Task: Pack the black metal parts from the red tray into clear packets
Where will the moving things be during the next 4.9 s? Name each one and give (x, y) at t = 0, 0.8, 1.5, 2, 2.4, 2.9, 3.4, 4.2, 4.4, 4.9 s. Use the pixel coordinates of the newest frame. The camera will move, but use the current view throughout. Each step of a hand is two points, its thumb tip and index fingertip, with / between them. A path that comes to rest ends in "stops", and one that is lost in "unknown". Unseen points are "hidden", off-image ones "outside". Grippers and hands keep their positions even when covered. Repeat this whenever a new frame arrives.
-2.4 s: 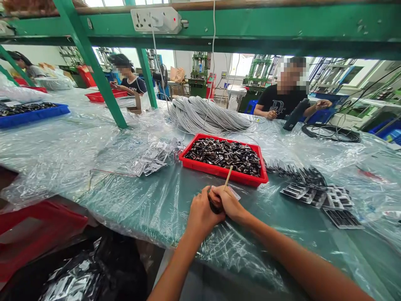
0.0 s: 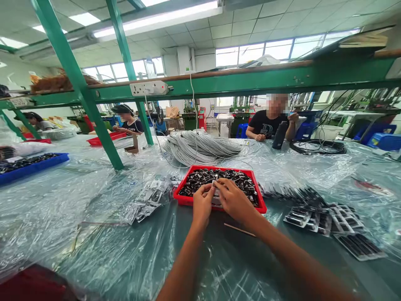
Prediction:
clear packet with white card: (216, 194) (211, 191) (214, 188) (210, 183) (216, 179) (214, 180) (164, 181) (171, 183) (174, 182) hidden
stack of clear packets: hidden hidden hidden hidden hidden hidden hidden (284, 178) (254, 200) (219, 246)
left hand: (217, 187)/(215, 186) (207, 185)/(209, 183) (213, 185)/(210, 180) (204, 181)/(198, 179) (209, 182)/(210, 183) (211, 184)/(210, 185) (166, 182)/(159, 177) (174, 180)/(169, 174) (180, 180)/(176, 174) (205, 251)/(203, 226)
right hand: (221, 193)/(211, 185) (225, 175)/(222, 176) (214, 186)/(213, 187) (216, 180)/(216, 182) (218, 177)/(219, 179) (210, 186)/(217, 183) (224, 182)/(217, 176) (281, 188)/(273, 169) (256, 212)/(240, 192) (228, 262)/(210, 228)

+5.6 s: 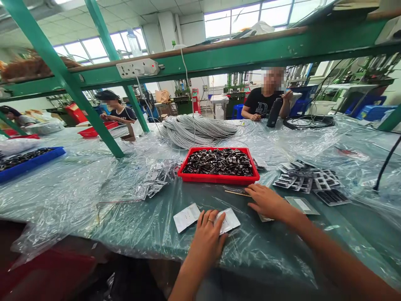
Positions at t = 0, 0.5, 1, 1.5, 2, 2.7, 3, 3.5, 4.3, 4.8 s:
thin wooden stick: (239, 193) (219, 177) (192, 187) (200, 178) (201, 184) (214, 181) (215, 195) (218, 194) stops
clear packet with white card: (187, 217) (198, 213) (193, 216) (197, 213) (196, 215) (199, 212) (192, 206) (204, 170) (203, 173) (206, 163)
left hand: (223, 233)/(224, 213) (194, 222)/(190, 206) (198, 221)/(190, 208) (201, 220)/(195, 207) (201, 218)/(195, 209) (200, 219)/(195, 208) (195, 214)/(189, 200) (202, 159)/(200, 158) stops
right hand: (253, 203)/(246, 196) (206, 180)/(216, 192) (181, 192)/(192, 203) (189, 185)/(200, 193) (190, 193)/(202, 199) (199, 188)/(211, 195) (217, 195)/(217, 193) (205, 158)/(207, 166) (207, 161)/(204, 163) (205, 160)/(206, 160)

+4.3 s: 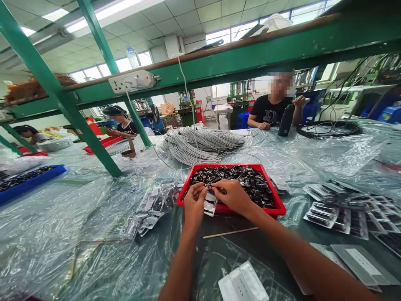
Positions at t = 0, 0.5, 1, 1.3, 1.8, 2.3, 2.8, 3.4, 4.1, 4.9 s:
thin wooden stick: (231, 232) (231, 232) (231, 232) (231, 232) (231, 232) (231, 232) (231, 232) (243, 207) (233, 249) (251, 238)
clear packet with white card: (210, 202) (213, 190) (210, 190) (211, 198) (211, 181) (209, 187) (161, 192) hidden hidden hidden
clear packet with white card: (243, 285) (243, 285) (243, 285) (243, 285) (243, 285) (243, 285) (243, 285) (246, 286) (241, 277) (240, 280)
left hand: (207, 187)/(203, 185) (206, 188)/(205, 185) (206, 188)/(202, 187) (205, 187)/(200, 187) (204, 186)/(203, 184) (205, 188)/(201, 187) (164, 186)/(160, 185) outside/(233, 267) (239, 292)/(229, 273) (245, 287)/(234, 273)
right hand: (215, 187)/(210, 188) (212, 185)/(213, 184) (206, 192)/(216, 189) (215, 186)/(219, 193) (210, 185)/(216, 191) (205, 193)/(216, 191) (223, 195)/(220, 195) (239, 227)/(243, 235) (213, 259)/(234, 285) (226, 241)/(246, 263)

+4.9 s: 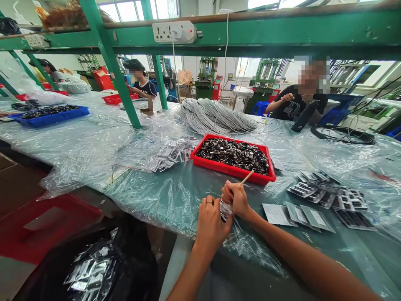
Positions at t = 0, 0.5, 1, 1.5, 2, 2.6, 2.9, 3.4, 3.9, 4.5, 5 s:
thin wooden stick: (244, 181) (253, 168) (252, 179) (234, 194) stops
clear packet with white card: (226, 210) (232, 204) (229, 205) (219, 181) (224, 153) (222, 162) (221, 164) (219, 155) (224, 151) (220, 161) (220, 151)
left hand: (229, 213)/(223, 206) (234, 212)/(222, 192) (231, 211)/(225, 192) (219, 178)/(218, 174) (225, 142)/(218, 141) (225, 149)/(219, 148) (222, 150)/(218, 150) (215, 150)/(214, 146) (221, 146)/(218, 145) (224, 151)/(223, 145) (216, 145)/(213, 146)
right hand: (226, 180)/(235, 197) (236, 169)/(244, 185) (234, 181)/(245, 197) (232, 175)/(227, 176) (230, 145)/(224, 140) (225, 153)/(220, 151) (224, 157)/(219, 157) (231, 146)/(234, 139) (228, 146)/(226, 143) (221, 154)/(228, 159) (226, 146)/(228, 149)

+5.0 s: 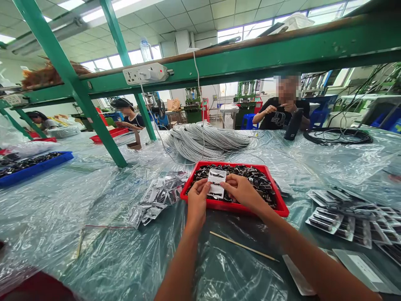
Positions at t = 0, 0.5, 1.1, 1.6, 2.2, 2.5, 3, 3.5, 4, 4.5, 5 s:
thin wooden stick: (244, 247) (244, 247) (244, 247) (227, 239) (338, 236) (249, 218) (236, 224) (240, 213) (240, 224) (256, 227) (247, 213)
clear packet with white card: (216, 184) (220, 183) (217, 186) (179, 184) (174, 195) stops
clear packet with white card: (301, 276) (301, 276) (301, 276) (301, 276) (293, 262) (228, 262) (222, 267) (228, 260) (226, 266) (228, 262) (226, 262)
left hand: (210, 181)/(207, 180) (214, 184)/(212, 178) (210, 183)/(209, 179) (181, 180)/(180, 173) (290, 280)/(279, 252) (232, 277)/(223, 254) (230, 275)/(220, 265) (232, 276)/(222, 249) (231, 275)/(224, 257) (233, 276)/(224, 254) (230, 275)/(222, 251)
right hand: (221, 181)/(225, 181) (220, 182)/(223, 189) (220, 185)/(219, 190) (239, 246)/(234, 243) (310, 227)/(329, 257) (230, 215)/(243, 242) (215, 228)/(229, 253) (221, 220)/(237, 239) (215, 232)/(231, 251) (232, 235)/(251, 256) (226, 220)/(239, 238)

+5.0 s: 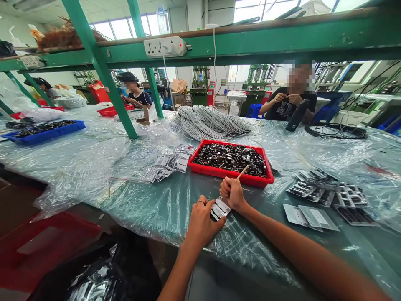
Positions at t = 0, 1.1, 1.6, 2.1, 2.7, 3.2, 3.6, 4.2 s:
thin wooden stick: (241, 175) (226, 185) stops
clear packet with white card: (220, 209) (219, 160) (216, 156) (214, 163) (218, 153) (217, 158) (209, 152) (217, 146)
left hand: (221, 217)/(217, 204) (215, 152)/(213, 151) (214, 150)/(208, 152) (212, 152)/(208, 154) (213, 151)/(211, 150) (217, 155)/(213, 153) (206, 150)/(202, 152) (212, 151)/(211, 152)
right hand: (223, 178)/(232, 191) (219, 151)/(214, 151) (215, 156)/(211, 149) (222, 153)/(218, 154) (220, 150)/(220, 153) (214, 160)/(222, 163) (222, 150)/(224, 149) (219, 149)/(220, 157)

